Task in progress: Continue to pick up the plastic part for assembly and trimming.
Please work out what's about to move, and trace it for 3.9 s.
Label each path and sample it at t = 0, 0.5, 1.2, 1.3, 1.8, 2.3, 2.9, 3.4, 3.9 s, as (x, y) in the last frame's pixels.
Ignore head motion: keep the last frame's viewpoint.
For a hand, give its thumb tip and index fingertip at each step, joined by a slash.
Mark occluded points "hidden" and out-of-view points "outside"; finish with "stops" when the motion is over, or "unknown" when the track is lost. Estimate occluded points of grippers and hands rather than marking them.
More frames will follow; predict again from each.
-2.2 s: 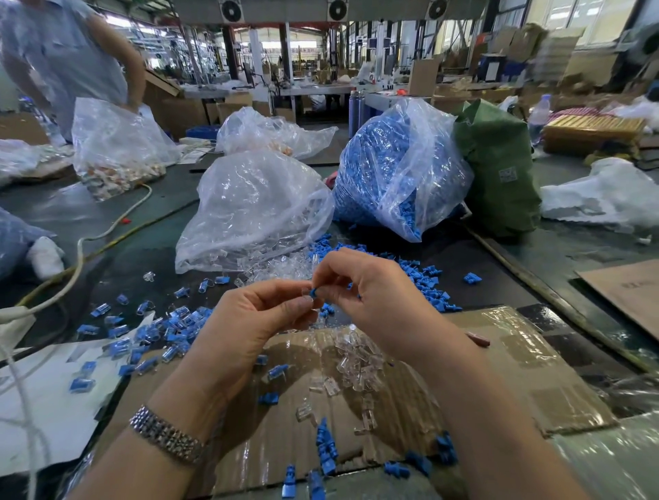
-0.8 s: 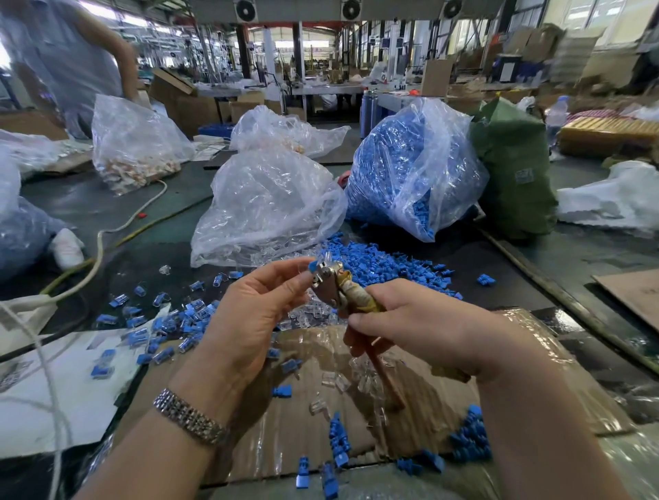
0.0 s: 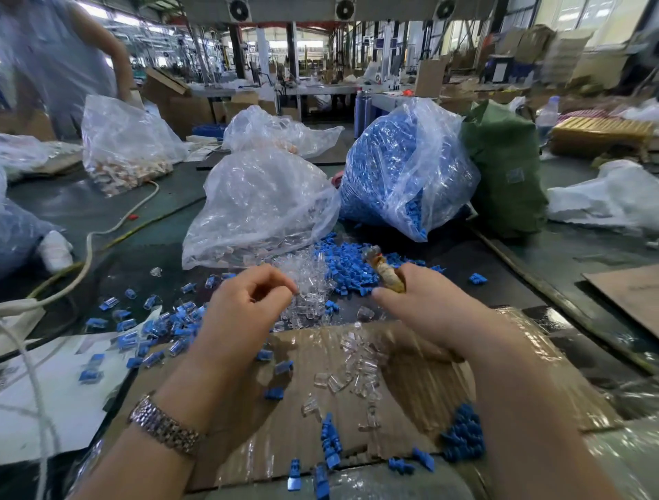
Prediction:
red-handled cutting pliers: (391, 280) (473, 335) (473, 335) (473, 335) (473, 335) (473, 335) (473, 335) (397, 314) (384, 293)
blue and clear plastic part: hidden hidden hidden (332, 293) (316, 287) (314, 288) (313, 288) (312, 283) (305, 274)
left hand: (286, 292)/(297, 297) (326, 313)/(337, 299) (316, 310)/(323, 304) (322, 316)/(323, 301) (309, 301)/(308, 289) (306, 296)/(318, 287) (312, 299)/(313, 286) (300, 294)/(306, 281) (297, 290)/(302, 277)
right hand: (371, 290)/(391, 299) (341, 295)/(337, 278) (345, 293)/(337, 291) (346, 288)/(340, 285) (323, 283)/(321, 282) (321, 286)/(316, 284) (317, 287)/(315, 287) (396, 322)/(413, 312) (368, 310)/(389, 326)

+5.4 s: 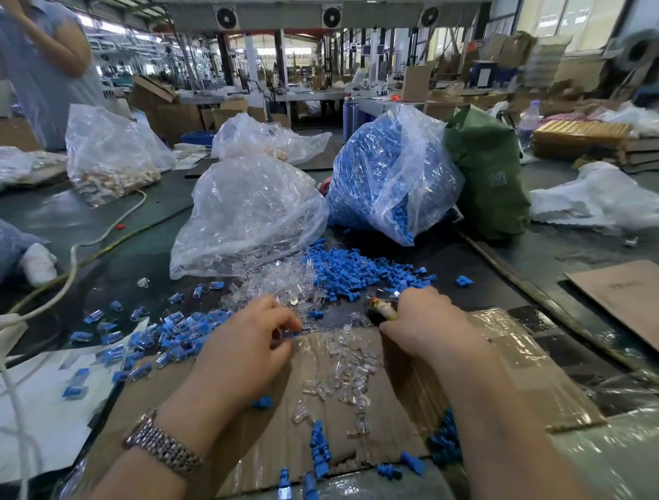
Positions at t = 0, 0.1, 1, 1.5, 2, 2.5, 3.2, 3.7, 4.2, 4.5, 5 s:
red-handled cutting pliers: (386, 310) (384, 306) (465, 341) (465, 341) (465, 341) (465, 341) (465, 341) (387, 318) (356, 304) (341, 312) (340, 313)
blue and clear plastic part: hidden hidden hidden hidden (310, 291) (307, 290) (305, 297) (303, 289) (291, 271) (300, 280) (298, 282)
left hand: (296, 333)/(305, 327) (290, 339)/(298, 338) (321, 326)/(313, 319) (312, 323)/(318, 311) (305, 310)/(299, 288) (307, 306)/(312, 288) (301, 307)/(312, 295) (295, 301)/(305, 289) (283, 283)/(290, 269) (295, 291)/(303, 276) (294, 295)/(303, 278)
right hand: (383, 323)/(401, 316) (373, 320)/(403, 310) (326, 310)/(322, 314) (335, 297)/(333, 298) (314, 291)/(312, 291) (310, 289)/(311, 291) (310, 298)/(308, 297) (385, 337)/(407, 327) (342, 321)/(366, 336) (323, 325)/(341, 343) (309, 311)/(333, 343)

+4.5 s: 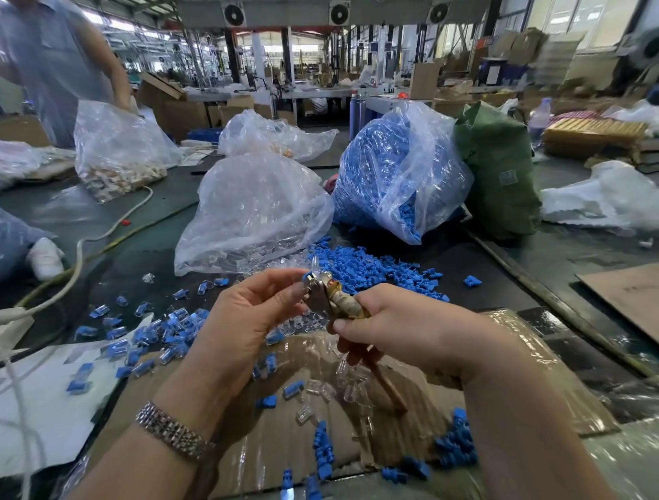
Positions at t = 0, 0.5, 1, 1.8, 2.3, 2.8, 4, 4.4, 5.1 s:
red-handled cutting pliers: (350, 311) (350, 313) (395, 308) (491, 342) stops
left hand: (302, 289)/(309, 274) (300, 293)/(309, 276) (255, 299)/(254, 327) (318, 320)/(328, 296) (329, 330)/(330, 329) (321, 322)/(320, 320) (312, 307)/(304, 282) (311, 305)/(305, 275) (311, 305)/(320, 290)
right hand: (329, 324)/(347, 343) (315, 310)/(339, 343) (391, 315)/(387, 276) (355, 292)/(334, 276) (353, 306)/(343, 308) (342, 303)/(339, 299) (319, 293)/(319, 290) (317, 286)/(315, 285) (316, 293)/(315, 293)

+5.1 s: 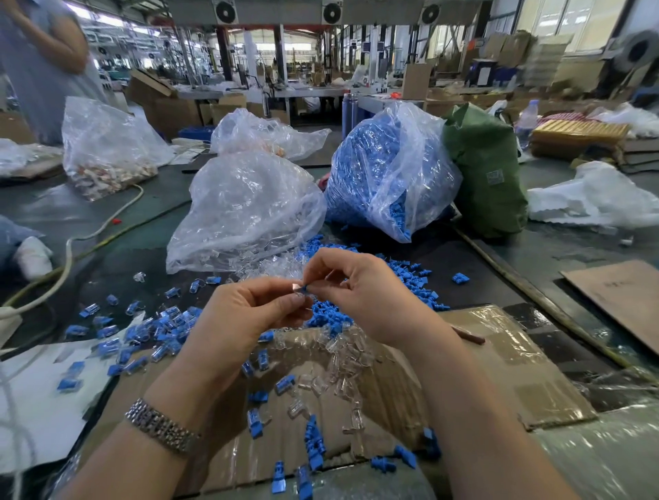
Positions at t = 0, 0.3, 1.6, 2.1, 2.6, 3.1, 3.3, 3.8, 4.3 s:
red-handled cutting pliers: (465, 335) (465, 335) (327, 310) (329, 312) (374, 308) (467, 346) stops
blue and clear plastic part: (302, 289) (307, 288) (292, 270) (294, 279) hidden hidden hidden hidden hidden
left hand: (301, 301)/(310, 287) (300, 300)/(309, 286) (285, 281)/(289, 267) (292, 291)/(299, 277) (264, 312)/(262, 326) (325, 334)/(331, 317) (313, 329)/(330, 316) (315, 323)/(316, 316) (290, 295)/(305, 291)
right hand: (306, 290)/(305, 289) (308, 282)/(319, 271) (309, 311)/(320, 332) (299, 305)/(330, 337) (376, 318)/(369, 289) (349, 313)/(329, 310) (347, 313)/(332, 314) (341, 307)/(344, 311) (322, 287)/(316, 286)

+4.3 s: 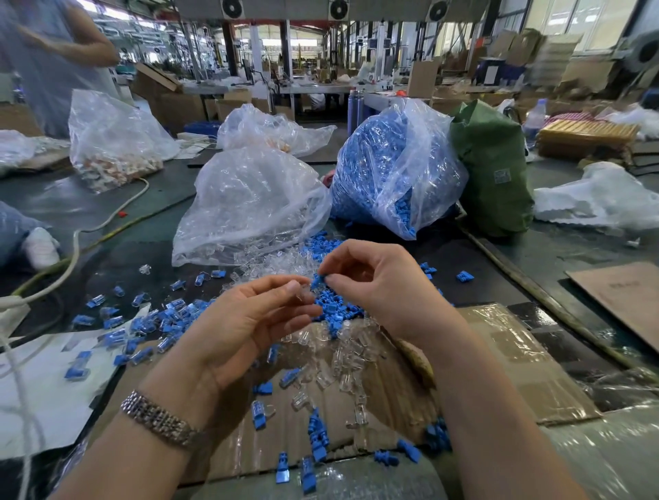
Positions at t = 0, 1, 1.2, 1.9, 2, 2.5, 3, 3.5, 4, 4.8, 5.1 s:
red-handled cutting pliers: (414, 357) (414, 357) (414, 357) (381, 314) (379, 310) (345, 304) (341, 307) (337, 308) (381, 310) (458, 337) (458, 337)
blue and clear plastic part: (314, 283) (312, 294) (313, 292) (305, 282) (303, 278) (296, 265) (300, 270) (298, 273) hidden hidden hidden
left hand: (297, 289)/(311, 285) (303, 306)/(320, 295) (305, 305)/(318, 293) (296, 295)/(307, 284) (294, 291)/(306, 282) (289, 275)/(296, 258) (295, 283)/(304, 265) (294, 281)/(301, 268) (250, 298)/(247, 316) (323, 324)/(321, 321) (313, 313)/(321, 306)
right hand: (328, 281)/(322, 280) (320, 293)/(319, 292) (317, 294)/(318, 288) (376, 333)/(403, 322) (374, 326)/(399, 322) (336, 317)/(343, 336) (317, 307)/(339, 330) (316, 310)/(337, 332) (376, 321)/(392, 314) (339, 317)/(330, 318) (334, 308)/(338, 306)

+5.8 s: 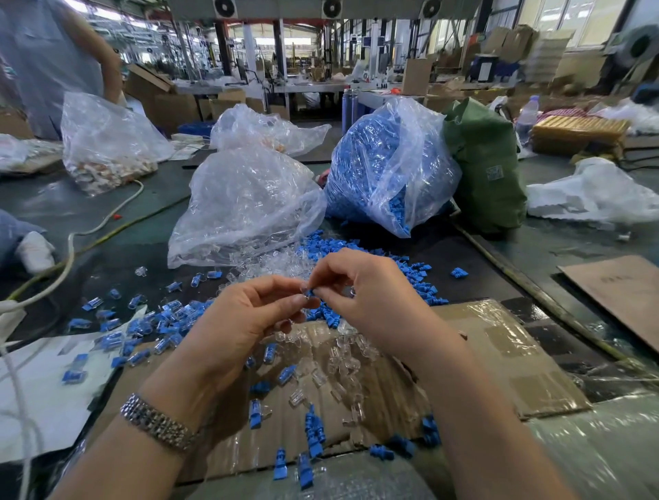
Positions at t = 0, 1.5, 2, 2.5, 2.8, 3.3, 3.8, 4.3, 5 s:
red-handled cutting pliers: (462, 336) (330, 301) (324, 304) (368, 279) (370, 306) (448, 329) stops
blue and clear plastic part: (308, 293) (287, 262) (295, 271) hidden hidden hidden hidden hidden hidden
left hand: (303, 304)/(309, 290) (282, 273)/(288, 257) (292, 286)/(298, 270) (275, 285)/(285, 282) (265, 309)/(257, 329) (314, 329)/(310, 319) (306, 311)/(304, 306) (301, 300)/(302, 288) (299, 301)/(310, 289)
right hand: (317, 291)/(310, 290) (327, 316)/(335, 336) (310, 306)/(331, 333) (352, 291)/(373, 303) (358, 315)/(386, 312) (328, 311)/(334, 305) (329, 283)/(327, 285) (317, 279)/(317, 281) (311, 289)/(310, 292)

